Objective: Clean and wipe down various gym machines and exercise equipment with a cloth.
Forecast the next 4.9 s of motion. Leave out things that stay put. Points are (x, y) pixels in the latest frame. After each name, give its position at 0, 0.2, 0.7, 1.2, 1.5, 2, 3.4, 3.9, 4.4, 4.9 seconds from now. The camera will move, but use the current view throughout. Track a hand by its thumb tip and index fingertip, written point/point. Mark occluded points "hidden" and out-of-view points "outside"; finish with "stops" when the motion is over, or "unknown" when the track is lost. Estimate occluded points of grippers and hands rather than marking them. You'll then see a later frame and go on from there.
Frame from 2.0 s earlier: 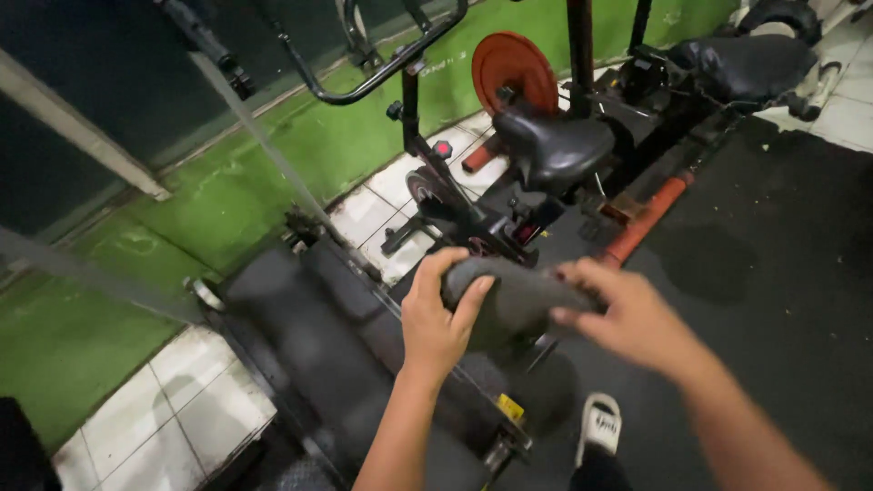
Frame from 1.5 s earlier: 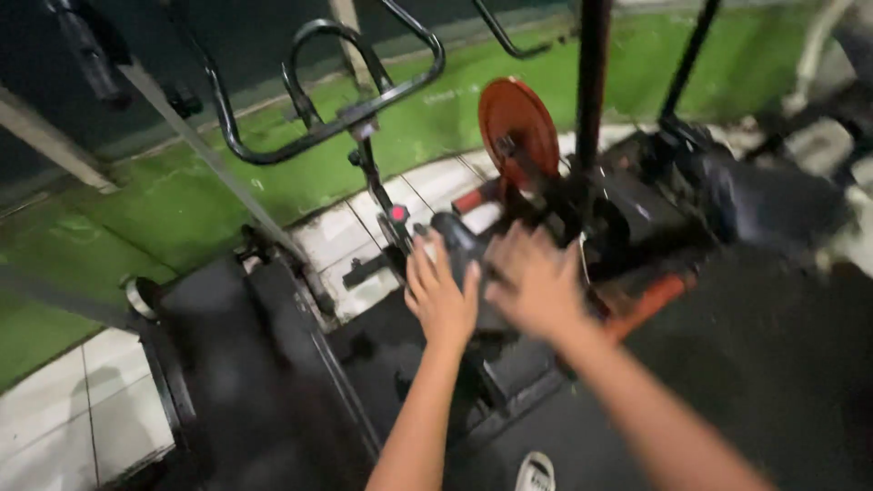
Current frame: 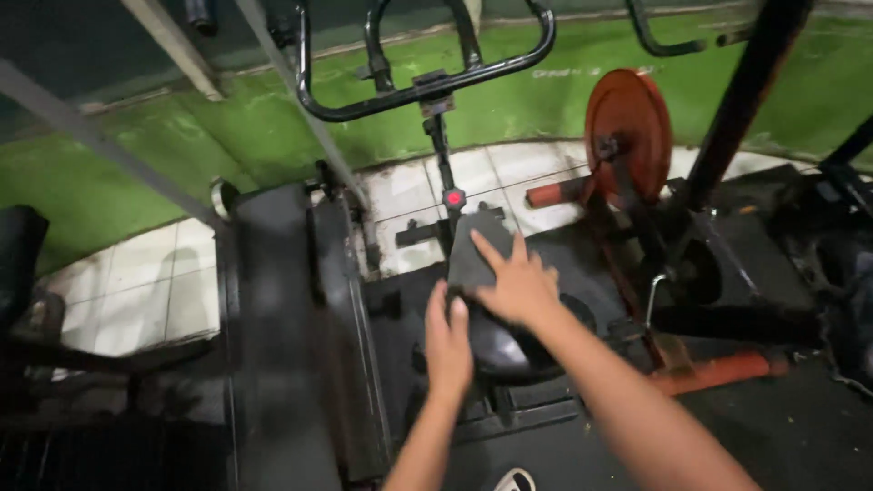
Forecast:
gray cleaning cloth: (480, 255) (443, 239) (475, 285) (433, 308) (415, 262) (386, 192) (425, 173) (474, 85) (483, 97) (476, 68)
left hand: (458, 303)/(444, 284) (468, 345)/(449, 316) (446, 328)/(441, 307) (398, 317)/(408, 305) (418, 319)/(396, 300) (374, 214)/(374, 201) (366, 133)/(334, 92) (457, 165)/(454, 144) (476, 159)/(460, 145) (466, 150)/(467, 127)
right hand: (477, 295)/(475, 232) (456, 247)/(460, 220) (498, 336)/(483, 276) (442, 353)/(431, 287) (418, 295)/(413, 249) (395, 220)/(406, 195) (415, 196)/(428, 193) (448, 126)/(508, 86) (491, 53)/(476, 81) (459, 99)/(494, 60)

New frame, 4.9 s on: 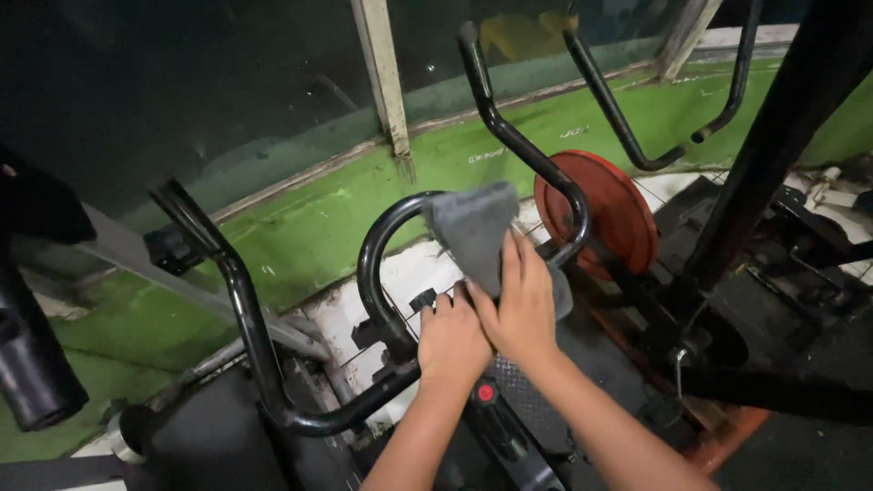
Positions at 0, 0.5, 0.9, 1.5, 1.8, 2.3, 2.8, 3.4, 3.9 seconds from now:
gray cleaning cloth: (486, 243) (482, 239) (485, 273) (329, 355) (245, 362) (482, 434) (606, 418) (494, 230) (484, 237)
left hand: (484, 323)/(469, 290) (504, 325)/(474, 307) (485, 334)/(467, 302) (301, 432)/(268, 406) (238, 460)/(269, 415) outside/(298, 468) (537, 432)/(533, 416) (501, 314)/(495, 320) (492, 321)/(488, 314)
right hand: (472, 283)/(512, 232) (482, 231)/(486, 231) (522, 313)/(509, 266) (370, 381)/(354, 321) (298, 392)/(248, 368) outside/(441, 483) (638, 400)/(622, 376) (512, 264)/(503, 208) (489, 220)/(471, 239)

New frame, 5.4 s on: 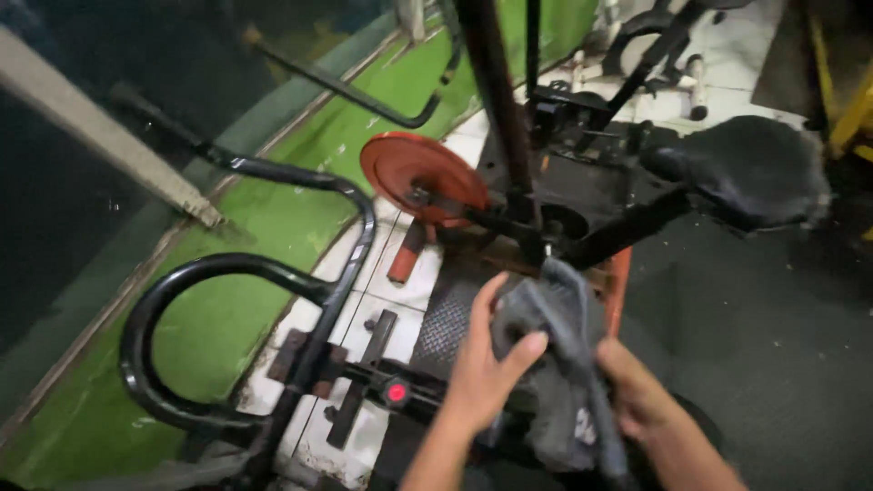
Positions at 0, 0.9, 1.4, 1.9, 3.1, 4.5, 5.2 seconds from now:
gray cleaning cloth: (562, 357) outside outside outside (673, 178) (669, 189) (563, 174)
left hand: (546, 340)/(515, 280) outside outside outside (735, 203)/(708, 207) (660, 143)/(632, 156) (606, 163)/(586, 187)
right hand: (607, 339)/(562, 330) outside outside outside (678, 179)/(643, 158) (661, 184)/(638, 185) (576, 179)/(556, 172)

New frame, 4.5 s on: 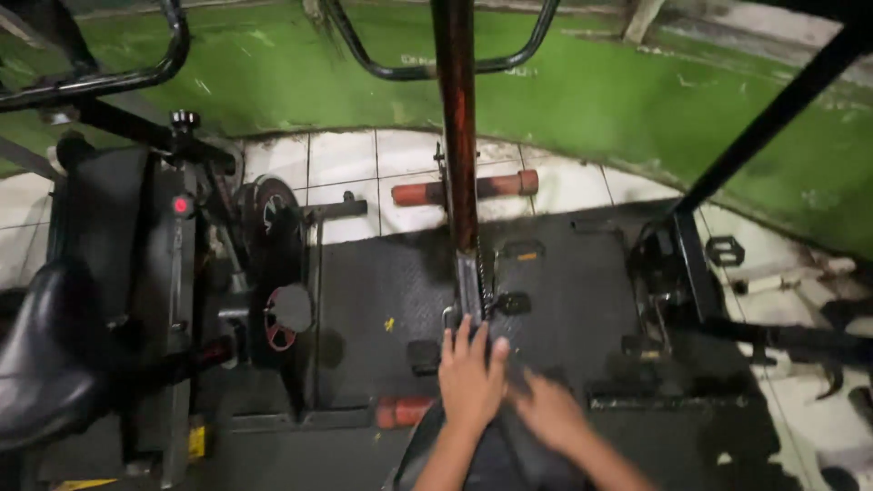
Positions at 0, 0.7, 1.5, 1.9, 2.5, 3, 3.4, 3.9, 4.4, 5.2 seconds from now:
gray cleaning cloth: (516, 402) (484, 260) (489, 322) (473, 293) (518, 325) (484, 369) (430, 403) (530, 362) (742, 227) outside
left hand: (507, 346)/(479, 316) (493, 298)/(461, 290) (513, 345)/(513, 338) (508, 331)/(500, 326) (461, 285)/(448, 269) (450, 346)/(458, 333) (386, 371)/(395, 366) (483, 334)/(484, 330) (756, 260)/(727, 241) (662, 34)/outside
right hand: (503, 384)/(522, 363) (484, 279)/(484, 252) (495, 348)/(484, 327) (479, 318)/(469, 293) (537, 334)/(536, 332) (534, 318)/(485, 322) (459, 401)/(455, 374) (571, 365)/(557, 346) (771, 254)/(760, 237) outside

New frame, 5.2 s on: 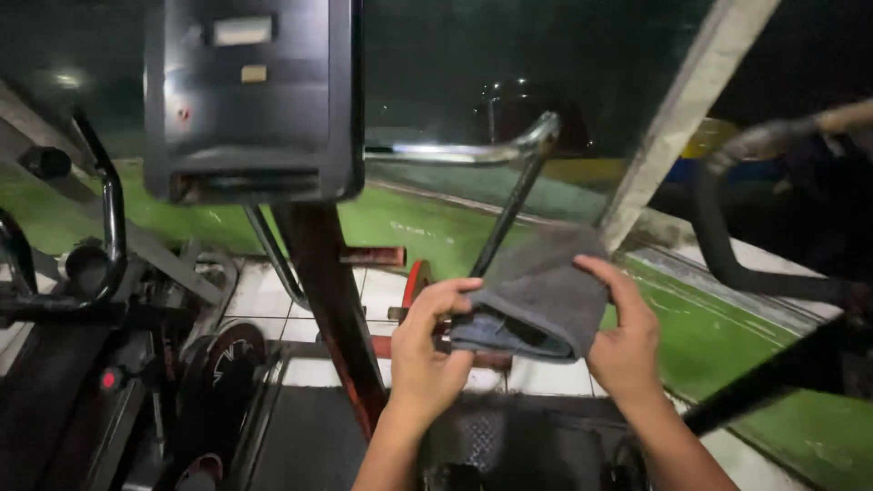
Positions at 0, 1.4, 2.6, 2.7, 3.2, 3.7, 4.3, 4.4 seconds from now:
gray cleaning cloth: (535, 297) (307, 159) (529, 115) (520, 118) (463, 136) (483, 214) (334, 306) (367, 331)
left hand: (463, 339)/(462, 309) (335, 171)/(330, 132) (515, 160)/(487, 95) (493, 177)/(460, 107) (439, 218)/(406, 140) (301, 257)/(251, 224) (266, 309)/(260, 280) (277, 311)/(266, 285)
right hand: (563, 304)/(578, 260) (357, 169)/(347, 158) (544, 117)/(536, 110) (541, 117)/(535, 101) (461, 167)/(463, 118) (468, 252)/(479, 223) (367, 340)/(339, 307) (401, 342)/(385, 324)

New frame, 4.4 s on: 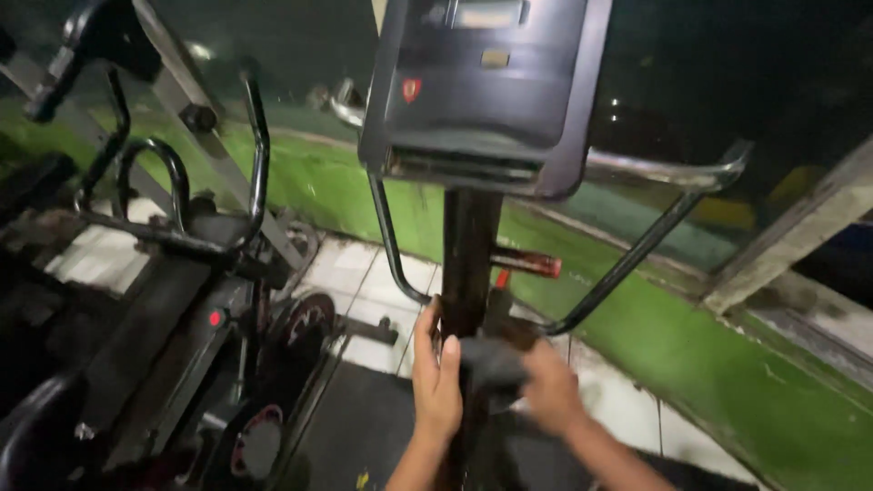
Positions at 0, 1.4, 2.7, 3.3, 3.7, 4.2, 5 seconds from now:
gray cleaning cloth: (494, 360) (525, 315) (648, 223) (712, 205) (647, 243) (526, 392) (511, 406)
left hand: (449, 338)/(434, 303) (521, 357)/(485, 323) (622, 276)/(595, 258) (658, 257)/(662, 230) (620, 269)/(609, 251) (516, 426)/(506, 397) (514, 479)/(465, 447)
right hand: (531, 382)/(514, 358) (562, 357)/(541, 293) (566, 223)/(598, 212) (670, 231)/(736, 189) (623, 274)/(672, 251) (518, 411)/(520, 404) (512, 434)/(480, 407)

